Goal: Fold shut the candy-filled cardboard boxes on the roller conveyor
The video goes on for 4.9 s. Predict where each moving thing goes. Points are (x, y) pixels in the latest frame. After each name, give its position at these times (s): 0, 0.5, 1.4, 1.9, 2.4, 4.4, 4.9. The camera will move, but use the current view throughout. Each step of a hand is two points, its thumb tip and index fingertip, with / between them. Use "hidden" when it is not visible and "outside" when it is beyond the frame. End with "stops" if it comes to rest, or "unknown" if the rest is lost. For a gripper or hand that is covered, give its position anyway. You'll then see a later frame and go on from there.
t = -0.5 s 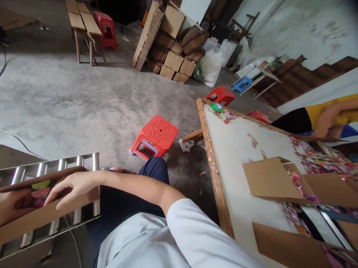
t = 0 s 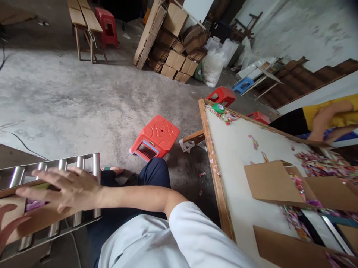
candy-filled cardboard box: (296, 250) (296, 250) (296, 250) (296, 250) (313, 257) hidden hidden
right hand: (53, 199)/(32, 193) (67, 191)/(60, 189) (138, 170)/(137, 169) (260, 189)/(267, 184) (304, 238)/(315, 244) unknown

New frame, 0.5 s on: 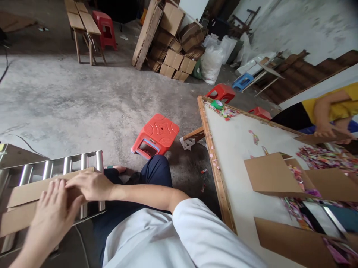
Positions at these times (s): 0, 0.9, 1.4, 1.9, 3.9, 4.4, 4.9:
candy-filled cardboard box: (299, 244) (299, 244) (299, 244) (313, 245) hidden hidden (42, 197)
right hand: (73, 187)/(66, 185) (139, 167)/(138, 166) (258, 180)/(265, 176) (303, 227)/(314, 232) unknown

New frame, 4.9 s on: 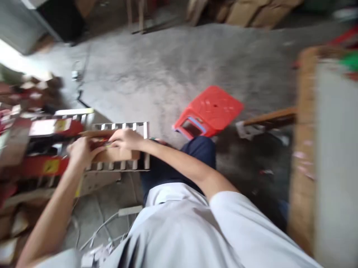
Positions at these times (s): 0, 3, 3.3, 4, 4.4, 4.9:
candy-filled cardboard box: hidden (189, 153) (108, 153) (88, 153) (103, 148) (108, 144)
left hand: (103, 144)/(93, 142) (155, 127)/(165, 132) (94, 147)/(97, 147) (88, 145)/(89, 145) (103, 147)/(101, 143) (109, 159)/(108, 149)
right hand: (110, 139)/(106, 139) (217, 189)/(215, 199) (138, 151)/(143, 155) (106, 155)/(94, 140) (107, 153)/(99, 148) (115, 155)/(105, 154)

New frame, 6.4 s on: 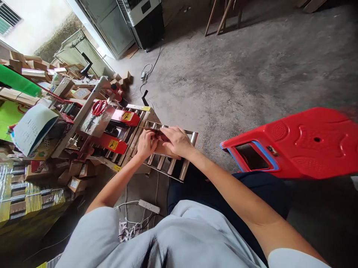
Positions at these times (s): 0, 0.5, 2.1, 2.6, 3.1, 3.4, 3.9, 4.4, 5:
candy-filled cardboard box: hidden hidden hidden hidden (183, 157) (164, 146) (164, 149) stops
left hand: (156, 139)/(156, 134) (186, 149)/(177, 133) (223, 165)/(225, 144) outside unknown
right hand: (165, 143)/(160, 131) (181, 148)/(187, 126) unknown

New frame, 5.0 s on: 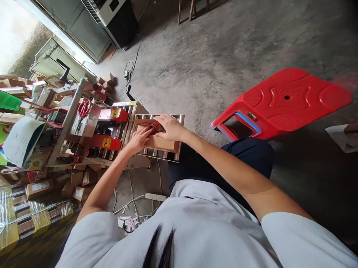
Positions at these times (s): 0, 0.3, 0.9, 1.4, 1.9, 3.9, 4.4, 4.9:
left hand: (148, 139)/(153, 130) (145, 136)/(147, 132) (154, 143)/(148, 132) (153, 142)/(150, 133) (156, 141)/(154, 129) (218, 144)/(213, 138) (301, 133)/(310, 146) (138, 144)/(142, 140)
right hand: (155, 136)/(152, 120) (162, 141)/(154, 133) (157, 136)/(155, 136) (159, 146)/(159, 142) (158, 149)/(155, 129) unknown

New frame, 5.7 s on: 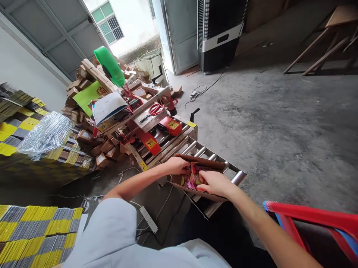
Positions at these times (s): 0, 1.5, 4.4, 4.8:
candy-filled cardboard box: hidden hidden (259, 224) (198, 171)
right hand: (198, 185)/(203, 183) (202, 175)/(209, 158) (264, 236)/(245, 227) (224, 186)/(212, 189)

